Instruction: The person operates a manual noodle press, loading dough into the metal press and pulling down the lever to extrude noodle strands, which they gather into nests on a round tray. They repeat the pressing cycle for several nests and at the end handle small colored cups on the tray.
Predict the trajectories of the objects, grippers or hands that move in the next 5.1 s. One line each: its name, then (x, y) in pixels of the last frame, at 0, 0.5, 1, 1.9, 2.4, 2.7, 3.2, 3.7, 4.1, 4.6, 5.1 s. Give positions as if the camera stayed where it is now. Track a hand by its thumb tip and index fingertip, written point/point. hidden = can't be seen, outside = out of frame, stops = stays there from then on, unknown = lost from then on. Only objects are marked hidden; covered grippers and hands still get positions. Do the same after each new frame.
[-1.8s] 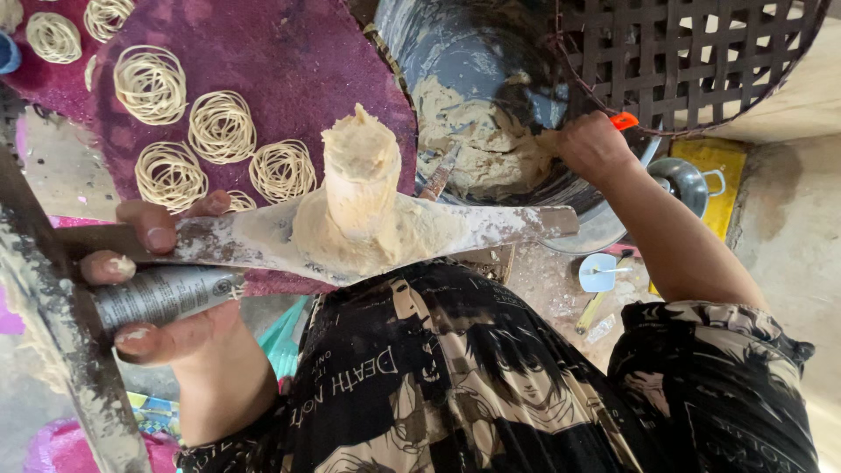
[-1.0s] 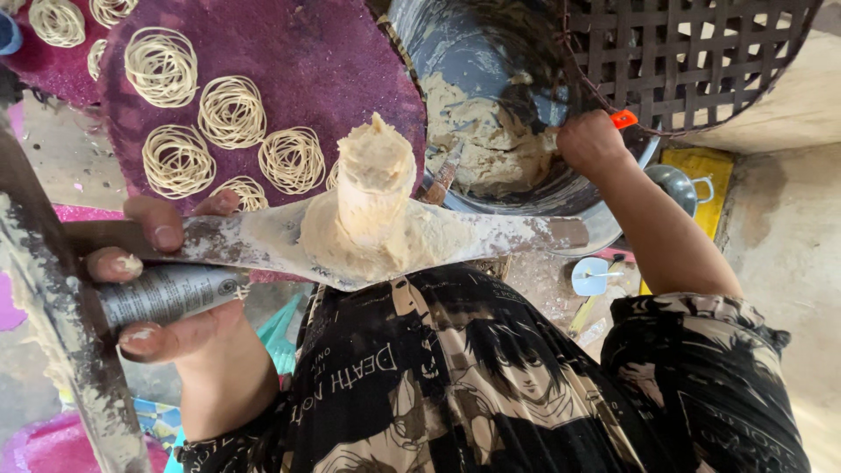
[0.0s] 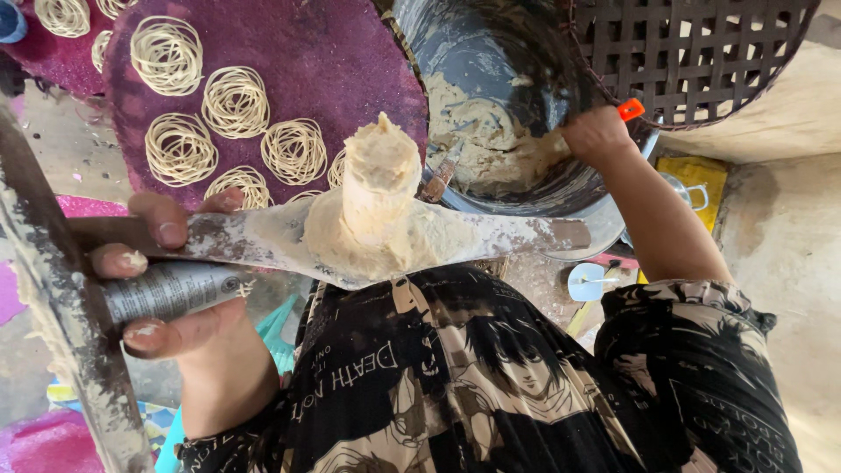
metal press barrel with wooden crossbar: (76, 302) (91, 284) (84, 276) (34, 282) (112, 237) (71, 243) (137, 205) (455, 87) (484, 103) (448, 54) (462, 53)
wooden press plunger with crossbar: (374, 230) (385, 223) (383, 224) (361, 224) (373, 229) (350, 231) (360, 224) (482, 160) (502, 165) (464, 147) (478, 139)
orange-handled spatula: (589, 126) (571, 159) (536, 181) (514, 193) (515, 192) (510, 193) (512, 190) (538, 238) stops
wooden dough spatula: (443, 173) (443, 173) (443, 173) hidden hidden hidden hidden (684, 127) (677, 135) (668, 110) (646, 123)
left hand: (150, 326)/(100, 267) (155, 306)/(145, 239) (153, 320)/(112, 241) (126, 317)/(116, 240) (222, 259)/(204, 197) (187, 275)/(189, 206) (252, 226)/(227, 174) (453, 107)/(448, 60) (478, 123)/(485, 84) (450, 70)/(447, 19) (457, 68)/(453, 29)
right hand: (576, 135)/(578, 142) (572, 164)/(571, 163) (531, 187)/(536, 180) (492, 180)/(492, 173) (535, 193)/(539, 194) (506, 190)/(512, 191) (511, 177)/(513, 169) (707, 175)/(709, 119) (659, 143)/(648, 95) (662, 117)/(690, 83) (676, 123)/(683, 99)

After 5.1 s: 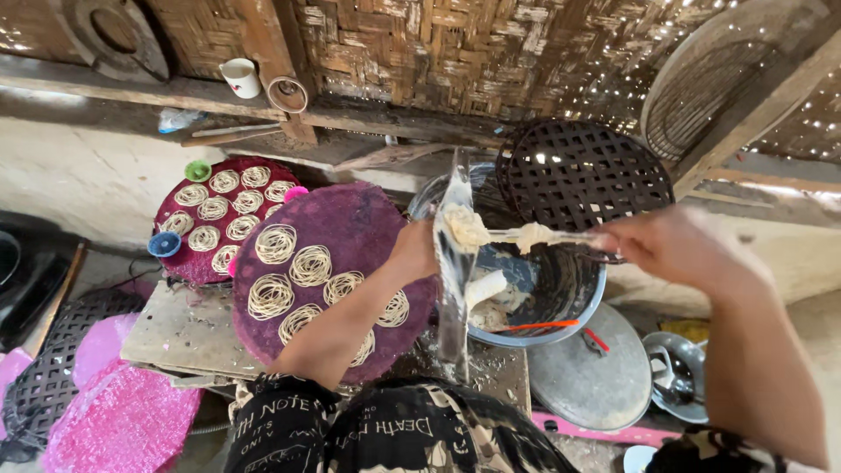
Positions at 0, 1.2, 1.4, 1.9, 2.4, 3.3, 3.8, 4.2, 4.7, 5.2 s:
metal press barrel with wooden crossbar: (456, 236) (485, 255) (470, 251) (490, 238) (460, 222) (444, 238) outside outside (88, 299) (319, 305)
wooden press plunger with crossbar: (478, 292) (508, 297) (496, 308) (514, 295) (486, 302) (477, 298) (161, 304) (122, 366) (304, 303) (470, 287)
wooden dough spatula: (572, 238) (527, 224) (546, 223) (488, 248) (477, 272) (524, 272) (416, 273) (439, 329) stops
round purple noodle tray: (335, 280) (335, 280) (335, 280) (335, 280) (335, 280) (335, 280) (335, 280) (360, 284) (326, 285) (326, 285)
left hand: (454, 245)/(448, 224) (480, 273)/(474, 250) (466, 262)/(464, 244) (489, 245)/(481, 226) (470, 231)/(462, 218) (453, 247)/(448, 229) (33, 359)/(17, 339) outside (138, 304)/(111, 267) (336, 342)/(360, 277)
right hand: (599, 243)/(599, 232) (558, 244)/(565, 245) (518, 267)/(504, 245) (546, 279)/(549, 261) (547, 289)/(551, 275) (583, 295)/(584, 274) (470, 265)/(471, 256) (463, 266)/(463, 279) (455, 345)/(434, 356) (501, 318)/(452, 271)

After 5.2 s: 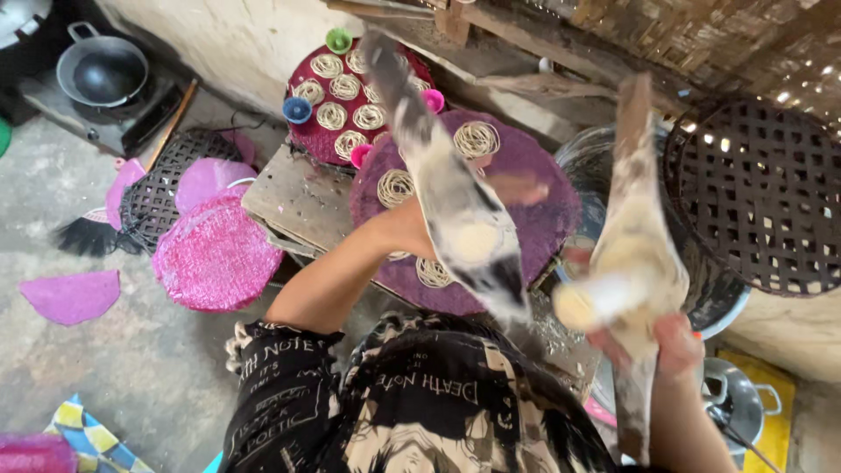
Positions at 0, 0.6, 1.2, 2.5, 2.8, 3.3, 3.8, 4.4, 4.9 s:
metal press barrel with wooden crossbar: (463, 230) (499, 236) (526, 256) (547, 270) (530, 257) (528, 256) (554, 272) (529, 211) (526, 211)
wooden press plunger with crossbar: (633, 269) (560, 242) (623, 249) (606, 266) (584, 252) (581, 259) (611, 270) (568, 205) (577, 217)
left hand: (468, 272)/(513, 216) (502, 272)/(521, 224) (471, 155)/(563, 82) (477, 108)/(513, 125) (460, 89)/(493, 115) (466, 87)/(496, 117) (516, 117)/(545, 138) (465, 60)/(500, 63) (458, 59)/(497, 69)
right hand: (677, 319)/(605, 242) (539, 315)/(595, 254) (675, 344)/(560, 293) (686, 383)/(629, 323) (654, 376)/(598, 327) (641, 373)/(593, 335) (669, 376)/(615, 342) (622, 274)/(581, 268) (634, 296)/(604, 293)

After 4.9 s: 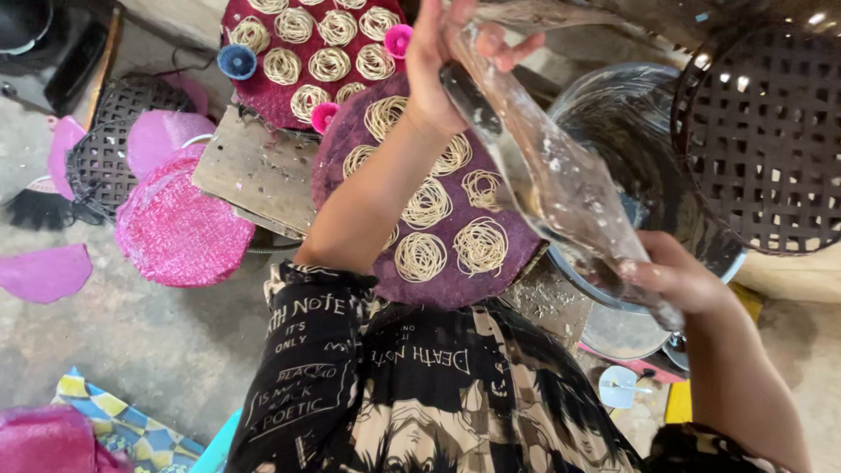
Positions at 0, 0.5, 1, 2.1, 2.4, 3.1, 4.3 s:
metal press barrel with wooden crossbar: (515, 184) (513, 189) (485, 180) (670, 204) (660, 213) (596, 223) (546, 187)
wooden press plunger with crossbar: (572, 191) (563, 194) (525, 185) (746, 226) (723, 224) (653, 223) (593, 181)
round purple noodle tray: (431, 191) (431, 191) (431, 191) (439, 180) (432, 172) stops
left hand: outside/(478, 13) (414, 1)/outside outside (316, 247)/(322, 226) (270, 229)/(311, 204) (285, 19)/(292, 8) outside
right hand: (628, 268)/(596, 258) (617, 277)/(594, 260) (577, 264)/(556, 251) (734, 316)/(673, 260) (723, 320)/(670, 277) (683, 329)/(624, 264) (645, 254)/(616, 263)

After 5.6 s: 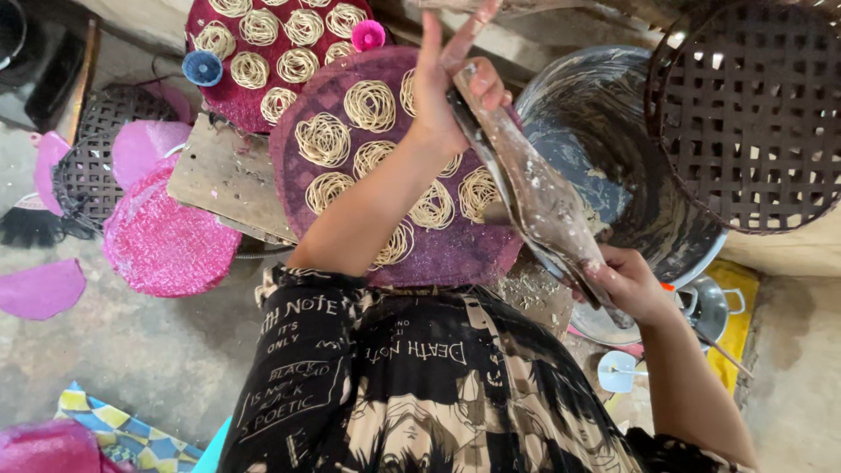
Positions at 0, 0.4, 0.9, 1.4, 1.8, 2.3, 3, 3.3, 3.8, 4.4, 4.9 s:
metal press barrel with wooden crossbar: (515, 204) (556, 210) (499, 245) (501, 238) (489, 259) (464, 243) (538, 267) (643, 314) (557, 203) (562, 262) (536, 253)
wooden press plunger with crossbar: (549, 204) (606, 196) (531, 239) (545, 239) (517, 253) (493, 236) (576, 265) (682, 308) (579, 196) (699, 349) (720, 339)
left hand: (420, 19)/(494, 4) outside/(545, 16) (388, 64)/(453, 54) (383, 55)/(423, 83) (362, 82)/(433, 74) (344, 56)/(412, 61) (419, 72)/(510, 52) (192, 172)/(232, 117) (549, 223)/(548, 197) (533, 257)/(542, 232) (549, 267)/(580, 217)
right hand: (590, 265)/(572, 269) (666, 287)/(613, 284) (592, 283)/(572, 305) (599, 289)/(589, 306) (579, 305)/(576, 321) (545, 290)/(533, 295) (625, 350)/(593, 333) (649, 411)/(615, 343) (565, 292)/(549, 276) (647, 324)/(673, 346) outside

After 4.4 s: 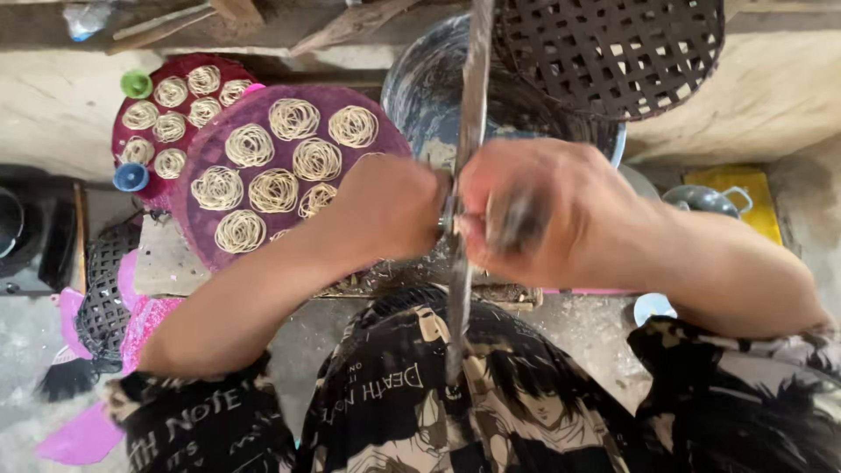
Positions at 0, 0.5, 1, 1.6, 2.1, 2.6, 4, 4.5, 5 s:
metal press barrel with wooden crossbar: (460, 210) (417, 207) (431, 195) (277, 174) (313, 170) (221, 181) (239, 201) (241, 202) (169, 221)
wooden press plunger with crossbar: (515, 217) (660, 226) (720, 235) (647, 191) (622, 168) (373, 219) (376, 240) (376, 243) (336, 246)
left hand: (432, 216)/(430, 190) (435, 216)/(437, 160) (444, 218)/(452, 134) (297, 190)/(290, 122) (332, 183)/(325, 112) (288, 211)/(281, 191) (300, 237)/(296, 216) (301, 237)/(297, 217) (245, 258)/(247, 232)
right hand: (469, 215)/(488, 222) (784, 200)/(795, 185) (824, 240)/(815, 231) (789, 203)/(763, 197) (749, 192)/(806, 184) (481, 229)/(485, 224) (427, 322)/(414, 238) (433, 333)/(408, 238) (526, 174)/(528, 163)

